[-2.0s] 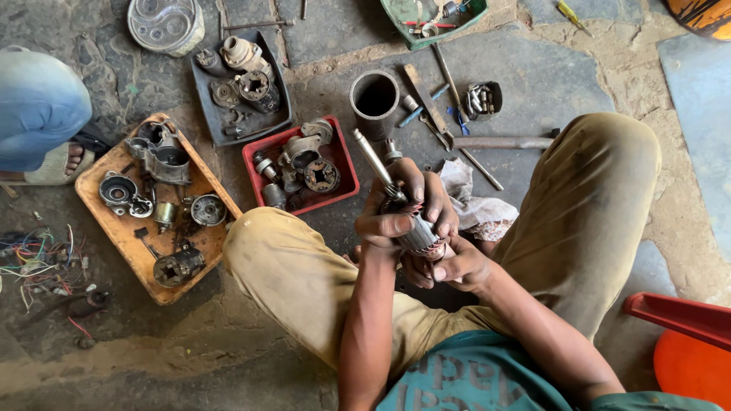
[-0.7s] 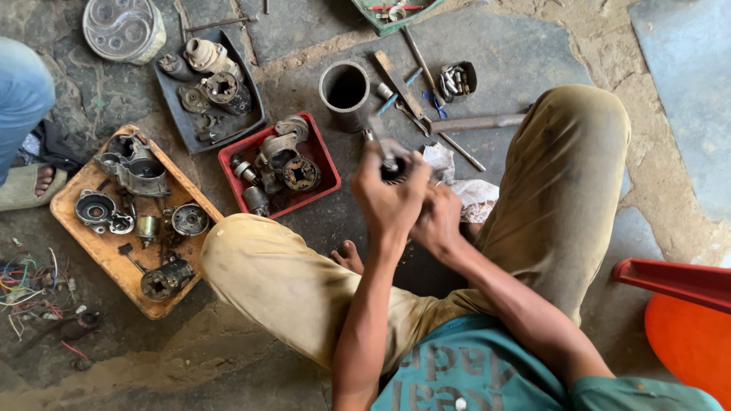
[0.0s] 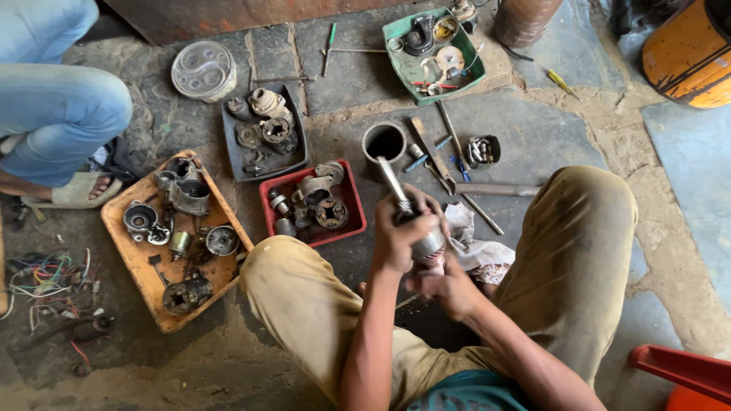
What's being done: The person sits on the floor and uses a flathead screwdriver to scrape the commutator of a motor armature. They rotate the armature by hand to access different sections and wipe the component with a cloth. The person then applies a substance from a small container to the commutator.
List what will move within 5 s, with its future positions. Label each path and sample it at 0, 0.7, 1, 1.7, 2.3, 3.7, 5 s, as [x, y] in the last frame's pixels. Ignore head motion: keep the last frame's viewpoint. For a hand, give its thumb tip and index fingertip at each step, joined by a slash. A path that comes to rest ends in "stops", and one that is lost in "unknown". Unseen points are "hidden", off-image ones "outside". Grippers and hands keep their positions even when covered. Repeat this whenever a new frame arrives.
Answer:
motor armature with steel shaft: [420, 232] [427, 231] [430, 234] [440, 239] [445, 248] [445, 254] [454, 219]
small reddish sandpaper piece: [429, 272] [432, 280] [436, 288] [452, 275] [448, 285] [458, 300] [454, 249]
left hand: [435, 220]/[425, 212] [428, 210]/[423, 200] [434, 215]/[429, 205] [447, 222]/[442, 204] [456, 242]/[454, 207] [446, 247]/[451, 218] [474, 200]/[466, 183]
right hand: [426, 287]/[419, 268] [455, 272]/[429, 282] [470, 279]/[432, 295] [449, 286]/[438, 278] [437, 301]/[434, 284] [453, 313]/[462, 309] [443, 260]/[441, 258]

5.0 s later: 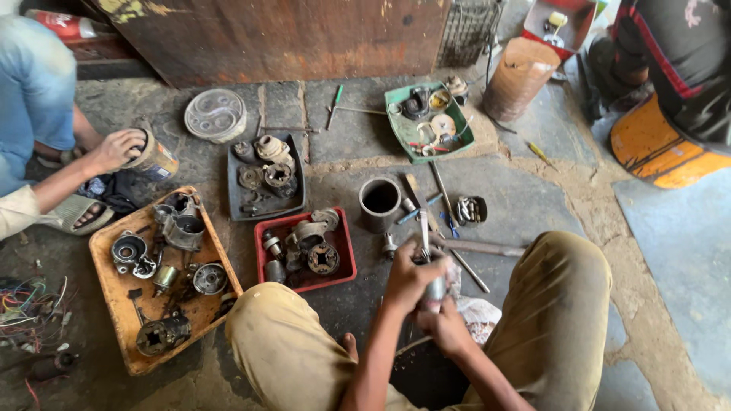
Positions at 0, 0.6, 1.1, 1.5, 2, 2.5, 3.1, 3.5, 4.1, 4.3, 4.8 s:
motor armature with steel shaft: [432, 277] [423, 279] [413, 288] [424, 281] [428, 264] [440, 272] [447, 282] [449, 295] [446, 282] [441, 282] [456, 295]
small reddish sandpaper piece: [431, 307] [427, 320] [424, 332] [430, 314] hidden hidden hidden [452, 336] [451, 323] [443, 314] hidden
left hand: [451, 261]/[444, 244] [442, 266]/[442, 246] [405, 268]/[430, 255] [425, 257]/[436, 238] [441, 239]/[420, 218] [457, 248]/[454, 233] [473, 263]/[475, 247] [438, 270]/[461, 253] [434, 264]/[464, 248] [442, 269]/[468, 257] [446, 274]/[484, 259]
right hand: [420, 317]/[418, 315] [417, 299]/[413, 310] [419, 326]/[420, 327] [417, 323]/[413, 321] [422, 303]/[424, 294] [425, 311]/[426, 306] [430, 312]/[431, 309] [441, 339]/[441, 340] [431, 334]/[435, 330] [428, 327]/[430, 324] [431, 342]/[428, 324]

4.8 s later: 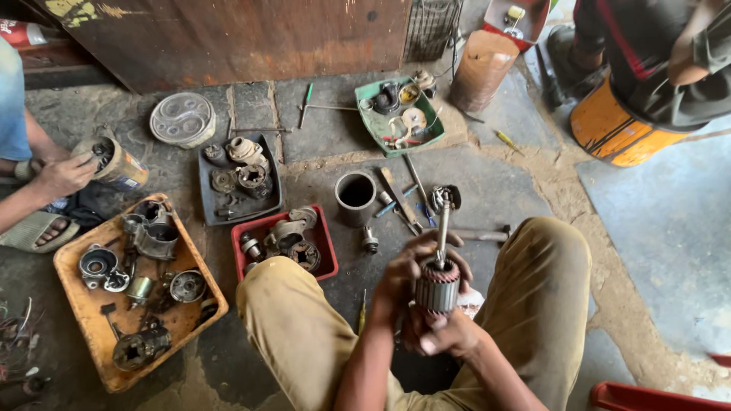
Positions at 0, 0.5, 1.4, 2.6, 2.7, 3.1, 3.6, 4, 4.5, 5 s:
motor armature with steel shaft: [437, 283] [436, 240] [428, 276] [386, 236] [377, 235] [366, 219] [287, 211] [263, 233] [255, 262] [279, 223]
small reddish sandpaper piece: hidden hidden [438, 314] [391, 275] [386, 274] stops
green hacksaw blade: hidden hidden hidden hidden hidden [560, 84] [560, 84] [421, 170] [503, 108] [600, 34]
left hand: [425, 263]/[461, 246] [457, 235]/[449, 223] [426, 261]/[437, 261] [392, 215]/[402, 217] [383, 212]/[393, 211] [370, 189]/[368, 188] [265, 185]/[273, 188] [233, 207]/[246, 206] [221, 229]/[234, 232] [263, 196]/[265, 195]
right hand: [417, 331]/[413, 314] [427, 280]/[428, 287] [425, 307]/[425, 305] [375, 289]/[379, 279] [372, 287]/[376, 277] [379, 247]/[387, 235] [444, 190]/[449, 186] [420, 201]/[426, 181] [428, 181]/[427, 180] [594, 39]/[588, 34]

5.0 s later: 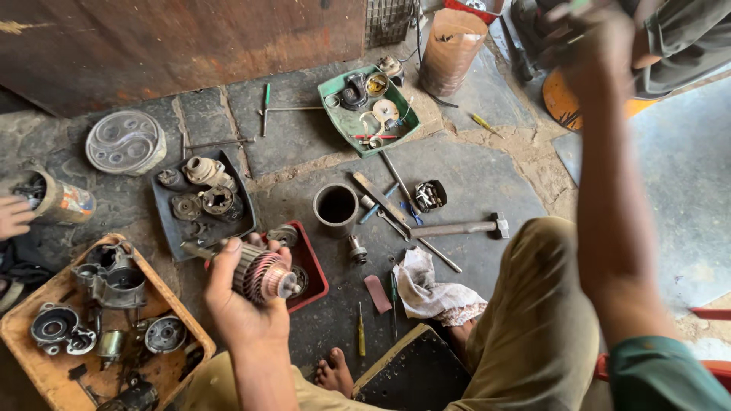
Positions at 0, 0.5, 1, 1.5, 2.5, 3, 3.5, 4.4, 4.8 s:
motor armature with steel shaft: [254, 272] [311, 252] [381, 257] [386, 273] [378, 275] [373, 275] [369, 271] [399, 329] [406, 319]
green hacksaw blade: [580, 9] [683, 35] [634, 225] [499, 364] [468, 338] [462, 341] [444, 347] outside [509, 384]
left hand: [230, 245]/[232, 242] [296, 223]/[301, 220] [384, 236]/[375, 228] [392, 252]/[381, 246] [376, 258]/[367, 241] [372, 260]/[364, 241] [366, 256]/[361, 237] [391, 310]/[386, 280] [413, 299]/[399, 281]
right hand: [573, 15]/[566, 9] outside [599, 231]/[565, 258] [454, 317]/[449, 304] [445, 311]/[443, 301] [440, 313]/[439, 306] [426, 307]/[424, 305] [479, 368]/[473, 351] [483, 363]/[457, 341]

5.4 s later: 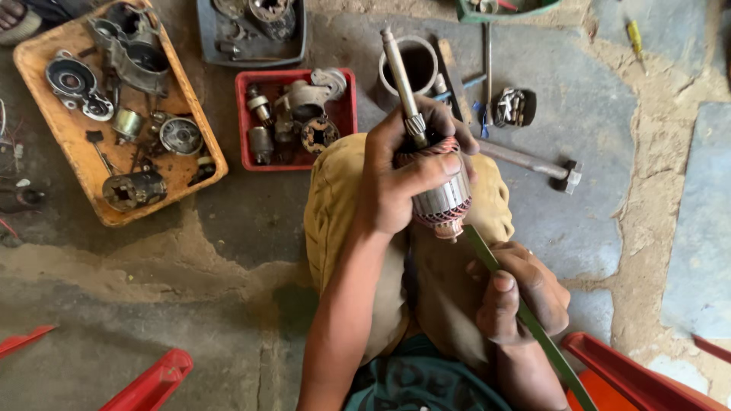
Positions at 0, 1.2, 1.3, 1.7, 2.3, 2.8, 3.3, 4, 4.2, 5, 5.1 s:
motor armature with steel shaft: [436, 183] [443, 170] [443, 171] [443, 169] [442, 165] [441, 168] [442, 166] [436, 166] [437, 165] [440, 170] [442, 171]
green hacksaw blade: [530, 320] [523, 318] [519, 322] [480, 316] [499, 314] [514, 314] [500, 310] [495, 314] [499, 316] [511, 319] [515, 317]
left hand: [452, 161]/[448, 134] [463, 136]/[451, 119] [464, 136]/[451, 119] [462, 125]/[452, 124] [463, 123]/[453, 122] [458, 125]/[451, 119] [461, 122]/[450, 123] [456, 126]/[446, 116] [458, 125]/[446, 113] [454, 129]/[446, 121] [454, 130]/[447, 121]
right hand: [504, 271]/[490, 254] [502, 267]/[491, 256] [497, 266]/[489, 257] [476, 254]/[478, 244] [486, 250]/[486, 243] [492, 258]/[485, 247] [485, 248]/[485, 241] [479, 251]/[482, 245] [482, 256]/[480, 249] [491, 263]/[484, 256] [493, 263]/[485, 255]

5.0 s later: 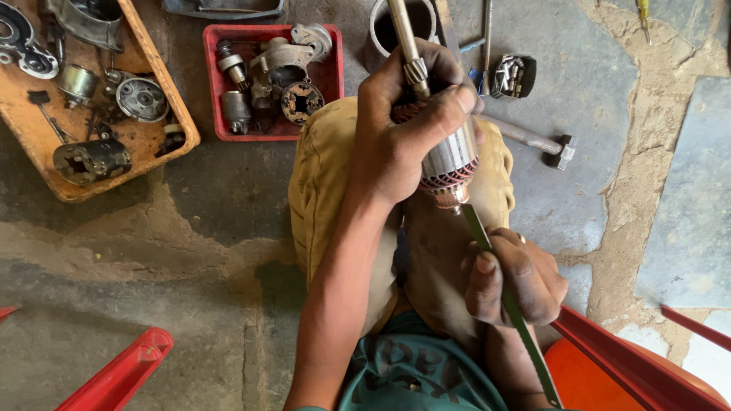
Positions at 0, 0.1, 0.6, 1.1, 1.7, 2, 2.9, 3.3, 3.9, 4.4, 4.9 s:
motor armature with steel shaft: [442, 146] [444, 147] [444, 146] [446, 146] [441, 143] [432, 120] [431, 126] [426, 120] [413, 128] [420, 132] [423, 124]
green hacksaw blade: [512, 307] [516, 306] [515, 306] [519, 306] [494, 307] [450, 290] [493, 293] [453, 296] [485, 301] [498, 293] [461, 290]
left hand: [461, 98]/[451, 88] [461, 99]/[452, 88] [466, 99]/[452, 95] [473, 99]/[457, 91] [468, 95]/[454, 87] [455, 74]/[444, 68] [450, 84]/[439, 71] [444, 78]/[434, 64] [427, 84]/[419, 44] [427, 86]/[412, 65] [440, 79]/[419, 63]
right hand: [492, 249]/[484, 239] [495, 249]/[485, 239] [494, 248]/[487, 239] [499, 250]/[489, 240] [478, 241]/[485, 233] [448, 216]/[453, 209] [468, 226]/[469, 219] [446, 221]/[451, 213] [466, 235]/[467, 231] [464, 229]/[465, 225] [454, 217]/[457, 210]

